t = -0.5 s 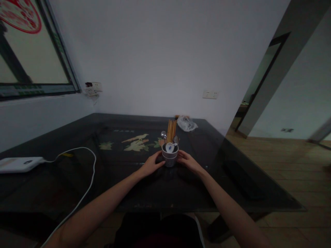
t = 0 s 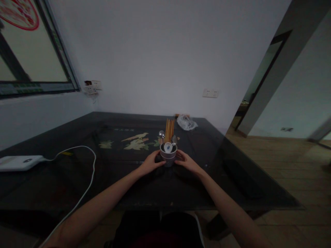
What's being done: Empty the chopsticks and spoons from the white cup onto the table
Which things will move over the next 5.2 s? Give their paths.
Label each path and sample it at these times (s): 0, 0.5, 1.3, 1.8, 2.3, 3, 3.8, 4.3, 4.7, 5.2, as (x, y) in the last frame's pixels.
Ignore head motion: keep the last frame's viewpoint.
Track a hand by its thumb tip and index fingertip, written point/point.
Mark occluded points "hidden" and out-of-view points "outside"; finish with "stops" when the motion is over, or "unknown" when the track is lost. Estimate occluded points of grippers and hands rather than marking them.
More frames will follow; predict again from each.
left hand: (165, 163)/(164, 152) (165, 163)/(164, 151) (163, 163)/(164, 153) (159, 149)/(160, 146) (167, 148)/(168, 143) (170, 146)/(169, 144) (169, 145)/(168, 143) (168, 144)/(168, 143) (169, 145)/(169, 146) (165, 139)/(167, 142)
right hand: (174, 163)/(173, 151) (171, 166)/(171, 151) (167, 166)/(169, 150) stops

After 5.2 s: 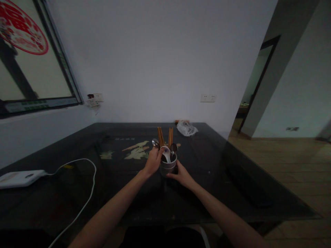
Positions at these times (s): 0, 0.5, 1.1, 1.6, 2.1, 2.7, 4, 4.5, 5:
bunch of chopsticks with white spoon and metal spoon: (162, 147) (135, 132) (123, 154) stops
left hand: (163, 147)/(166, 150) (136, 128)/(138, 131) (123, 153)/(123, 153) (126, 154)/(126, 154) (127, 156)/(125, 155) (125, 158)/(124, 157) (127, 156)/(127, 154) (122, 153)/(123, 151) (126, 154)/(127, 152)

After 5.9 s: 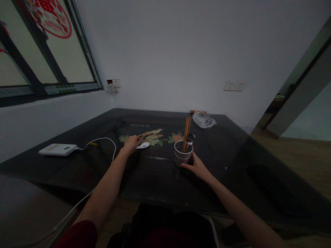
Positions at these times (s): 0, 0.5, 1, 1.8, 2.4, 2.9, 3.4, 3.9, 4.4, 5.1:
left hand: (141, 143)/(141, 141) (141, 140)/(140, 139) (141, 139)/(139, 139) (140, 139)/(137, 140) (139, 139)/(136, 140) (139, 137)/(138, 136) (176, 139)/(177, 136) (189, 148)/(189, 145) (188, 146)/(190, 143) (189, 141)/(191, 138)

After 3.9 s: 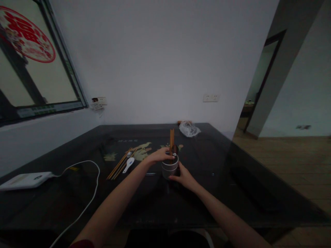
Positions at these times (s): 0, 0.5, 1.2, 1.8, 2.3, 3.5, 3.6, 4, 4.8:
bunch of chopsticks with metal spoons: (172, 145) (173, 146) (172, 144) (158, 136) (126, 137) (120, 158) stops
left hand: (175, 159)/(176, 155) (174, 157)/(176, 154) (174, 152)/(177, 149) (161, 136)/(164, 137) (128, 137)/(130, 132) (125, 157)/(123, 154) (125, 158)/(123, 156) (120, 157)/(122, 156) (121, 160)/(120, 160)

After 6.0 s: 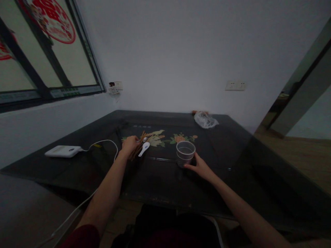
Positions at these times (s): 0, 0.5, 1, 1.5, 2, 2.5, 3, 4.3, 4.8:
left hand: (140, 143)/(139, 141) (143, 144)/(139, 142) (141, 145)/(140, 143) (140, 145)/(139, 144) (144, 143)/(143, 143) (143, 141)/(141, 142) (161, 139)/(162, 138) (185, 162)/(184, 147) (186, 161)/(182, 145)

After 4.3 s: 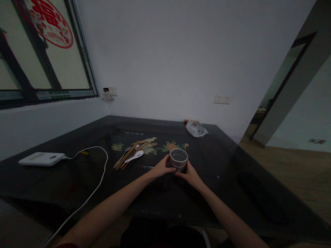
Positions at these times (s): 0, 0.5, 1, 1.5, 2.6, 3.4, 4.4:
white cup: (178, 160) (175, 160) (119, 135) (115, 142) hidden (114, 146) (114, 146)
left hand: (176, 170)/(176, 155) (177, 169)/(174, 153) (126, 138)/(117, 134) (121, 147)/(111, 142) unknown
right hand: (176, 173)/(180, 157) (175, 175)/(179, 157) (176, 173)/(178, 159) (177, 172)/(178, 160) (177, 173)/(177, 162) (179, 168)/(178, 161) (179, 169)/(179, 173)

